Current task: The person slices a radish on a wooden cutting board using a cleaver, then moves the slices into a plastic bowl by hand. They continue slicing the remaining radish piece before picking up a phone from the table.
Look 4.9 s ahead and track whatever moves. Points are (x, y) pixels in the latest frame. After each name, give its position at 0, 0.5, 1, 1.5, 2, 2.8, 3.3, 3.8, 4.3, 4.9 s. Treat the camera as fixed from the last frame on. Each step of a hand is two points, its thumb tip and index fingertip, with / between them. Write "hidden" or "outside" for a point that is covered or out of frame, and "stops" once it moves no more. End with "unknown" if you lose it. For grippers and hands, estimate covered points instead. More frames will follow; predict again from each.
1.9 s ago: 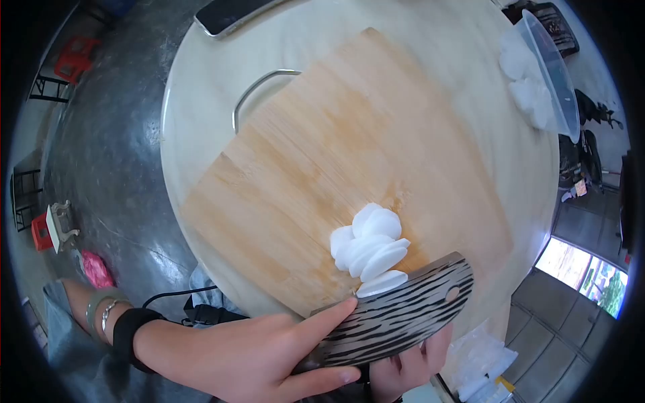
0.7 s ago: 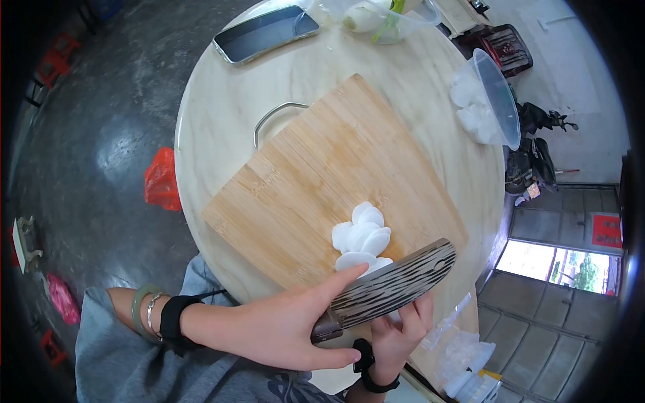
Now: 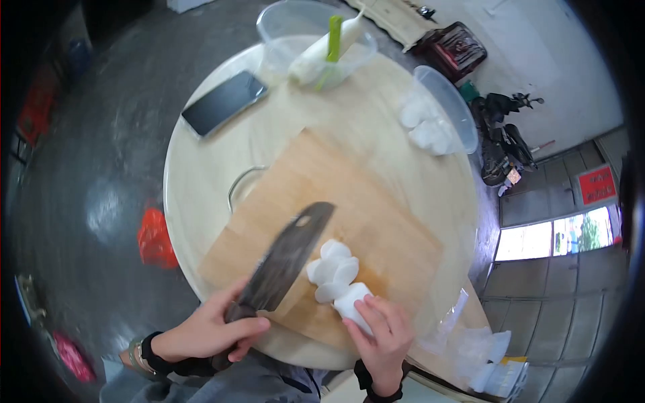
cleaver with black-striped blade: (281, 265) (254, 234) (257, 221) (258, 226) (256, 232) (303, 266) (329, 226) (454, 147) (429, 147) (324, 254)
pile of white radish slices: (333, 269) (333, 269) (333, 269) (333, 269) (333, 269) (326, 262) (350, 221) (427, 166) (418, 174) (418, 174)
clear plastic bowl of radish slices: (436, 114) (436, 114) (436, 114) (436, 129) (434, 157) (440, 163) (440, 163) (440, 163) (437, 166) (425, 160)
left hand: (264, 326)/(270, 295) (232, 278)/(224, 290) (236, 265)/(224, 291) (235, 271)/(237, 287) (244, 288)/(226, 231) (280, 309)/(275, 246) (308, 287)/(299, 221) (437, 191)/(438, 139) (403, 168)/(388, 180) (289, 333)/(293, 283)
right hand: (348, 322)/(359, 305) (469, 312)/(484, 293) (469, 182)/(466, 169) (442, 178)/(440, 163) (432, 228)/(432, 222) (339, 285)/(348, 241) (389, 252)/(393, 218) (473, 184)/(480, 164) (449, 213)/(452, 189) (367, 340)/(391, 303)

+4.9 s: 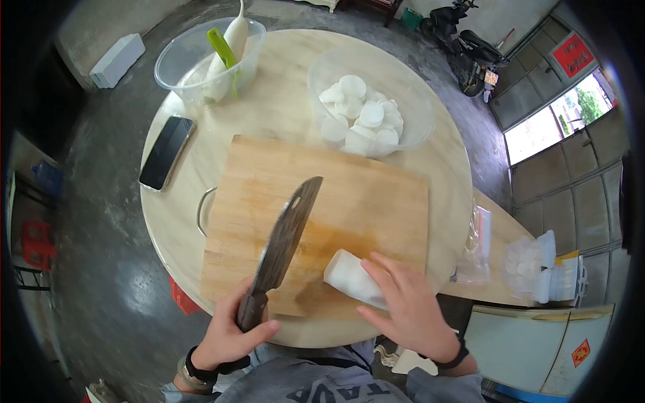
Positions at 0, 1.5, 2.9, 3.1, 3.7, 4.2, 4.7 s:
cleaver with black-striped blade: (283, 242) (353, 279) (331, 299) (333, 296) (328, 289) (333, 286) (332, 268)
peeled white radish piece: (365, 283) (360, 277) (372, 272) (372, 272) (367, 266) (364, 262) (353, 252)
left hand: (277, 324)/(268, 278) (328, 353)/(314, 292) (304, 363)/(297, 305) (308, 362)/(299, 305) (314, 354)/(299, 296) (322, 351)/(304, 297) (329, 315)/(318, 284)
right hand: (363, 308)/(368, 264) (355, 301)/(369, 274) (361, 281)/(376, 262) (365, 284)/(380, 265) (355, 282)/(367, 261) (353, 292)/(360, 265) (348, 290)/(358, 259)

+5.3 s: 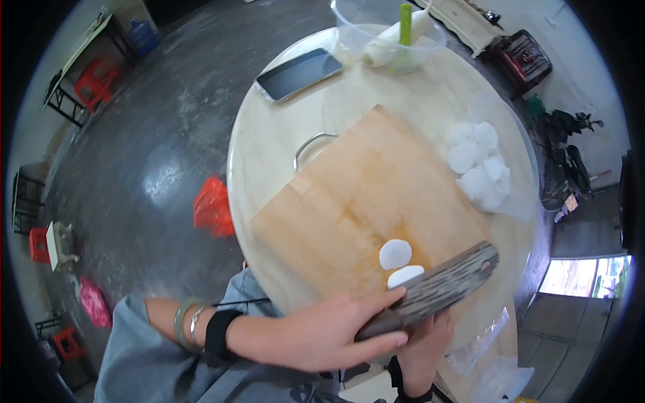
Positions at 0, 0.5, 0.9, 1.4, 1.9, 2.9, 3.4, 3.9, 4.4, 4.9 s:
cleaver with black-striped blade: (441, 287) (443, 313) (434, 302) (431, 301) (431, 298) (398, 312) (415, 298) (422, 291) (429, 284) (434, 273)
peeled white radish piece: (409, 280) (410, 288) (410, 284) (411, 285) (411, 285) (410, 286) (411, 281) (410, 281) (408, 281) (438, 311)
left hand: (400, 335)/(397, 297) (368, 366)/(398, 298) (371, 354)/(392, 291) (371, 355)/(392, 289) (368, 355)/(391, 289) (328, 356)/(353, 299) (358, 348)/(369, 289) (376, 343)/(377, 285) (391, 335)/(389, 276) (407, 323)/(391, 278)
right hand: (397, 316)/(415, 295) (401, 319)/(420, 292) (400, 318)/(422, 300) (393, 325)/(428, 302) (395, 323)/(426, 301) (411, 311)/(424, 296) (414, 310)/(433, 289) (415, 313)/(423, 298) (417, 315)/(423, 304) (411, 308)/(417, 296)

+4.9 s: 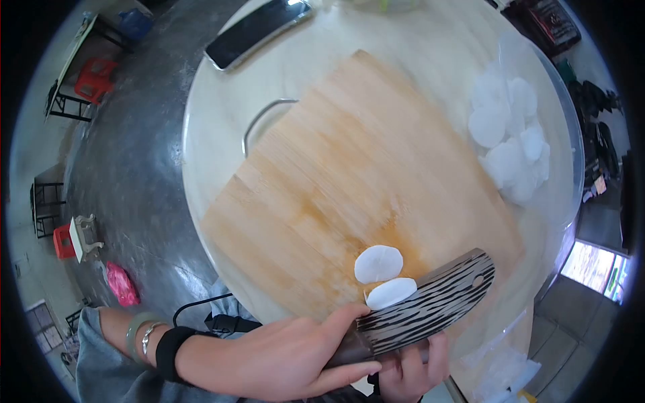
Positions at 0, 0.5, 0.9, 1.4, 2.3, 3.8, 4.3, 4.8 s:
cleaver with black-striped blade: (421, 306) (409, 314) (387, 316) (382, 325) (374, 335) (354, 351) (346, 353) (365, 340)
peeled white radish piece: (418, 351) (409, 339) (404, 342) (407, 338) (406, 351) (394, 307) (394, 307) (390, 303)
left hand: (365, 370)/(364, 302) (357, 369)/(353, 322) (332, 375)/(326, 332) (341, 377)/(351, 329) (311, 392)/(341, 313) (280, 379)/(324, 324) (270, 383)/(309, 318) (298, 378)/(327, 312)

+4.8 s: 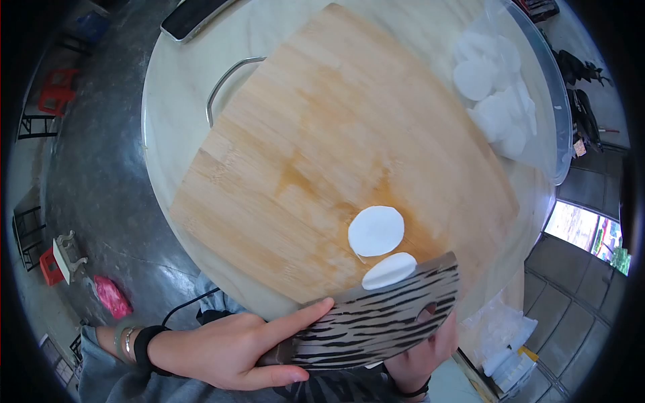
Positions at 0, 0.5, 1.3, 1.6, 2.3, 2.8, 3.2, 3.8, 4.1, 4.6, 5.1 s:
cleaver with black-striped blade: (373, 320) (389, 294) (436, 337) (419, 338) (403, 347) (383, 348) (344, 340) (354, 337) (362, 330) (385, 309) (405, 296)
peeled white radish piece: (392, 274) (414, 323) (394, 284) (396, 273) (397, 278) (395, 281) (397, 278) (398, 277) (397, 275) (426, 325) (422, 323)
left hand: (306, 376)/(324, 295) (344, 354)/(343, 290) (356, 390)/(391, 309) (334, 394)/(371, 301) (325, 395)/(360, 304) (305, 392)/(340, 305) (272, 379)/(302, 307) (278, 385)/(304, 306) (289, 389)/(303, 307) (331, 371)/(324, 295) (373, 362)/(355, 290)
right hand: (384, 318)/(415, 297) (389, 317)/(386, 306) (384, 325)/(397, 307) (380, 315)/(405, 293) (377, 317)/(421, 287) (398, 322)/(440, 290) (387, 313)/(407, 301) (384, 315)/(403, 302) (398, 321)/(429, 284) (387, 320)/(402, 299) (389, 321)/(398, 306)

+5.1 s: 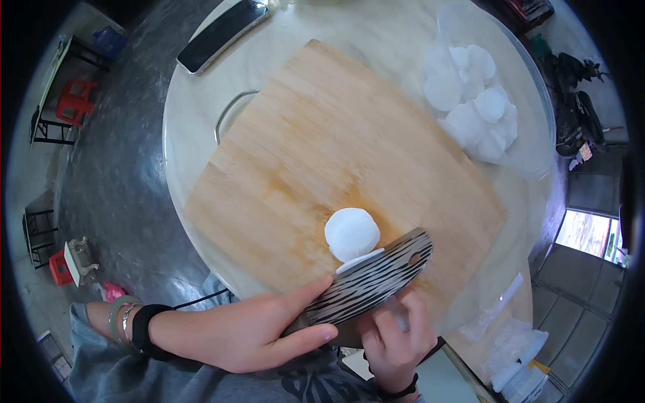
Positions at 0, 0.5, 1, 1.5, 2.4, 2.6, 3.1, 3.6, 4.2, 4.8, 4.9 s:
cleaver with black-striped blade: (369, 282) (367, 297) (374, 325) (380, 333) (324, 327) (327, 330) (334, 330) (344, 311) (374, 289) (374, 287) (369, 288)
peeled white radish piece: (397, 316) (386, 316) (376, 280) (376, 282) (377, 279) (377, 280) (375, 277) (394, 310) (405, 304) (394, 309) (392, 306)
left hand: (334, 336)/(329, 279) (311, 352)/(327, 293) (310, 379)/(344, 296) (315, 383)/(353, 295) (260, 362)/(297, 297) (259, 362)/(294, 298) (257, 366)/(286, 304) (285, 360)/(304, 290) (325, 348)/(335, 285) (341, 337)/(338, 278) (345, 338)/(332, 285)
right hand: (367, 315)/(372, 298) (371, 318)/(378, 300) (371, 316)/(404, 298) (366, 316)/(408, 297) (368, 313)/(386, 293) (366, 317)/(381, 298) (370, 306)/(381, 296) (366, 313)/(375, 295) (378, 309)/(388, 292) (366, 313)/(378, 294) (370, 310)/(378, 294)

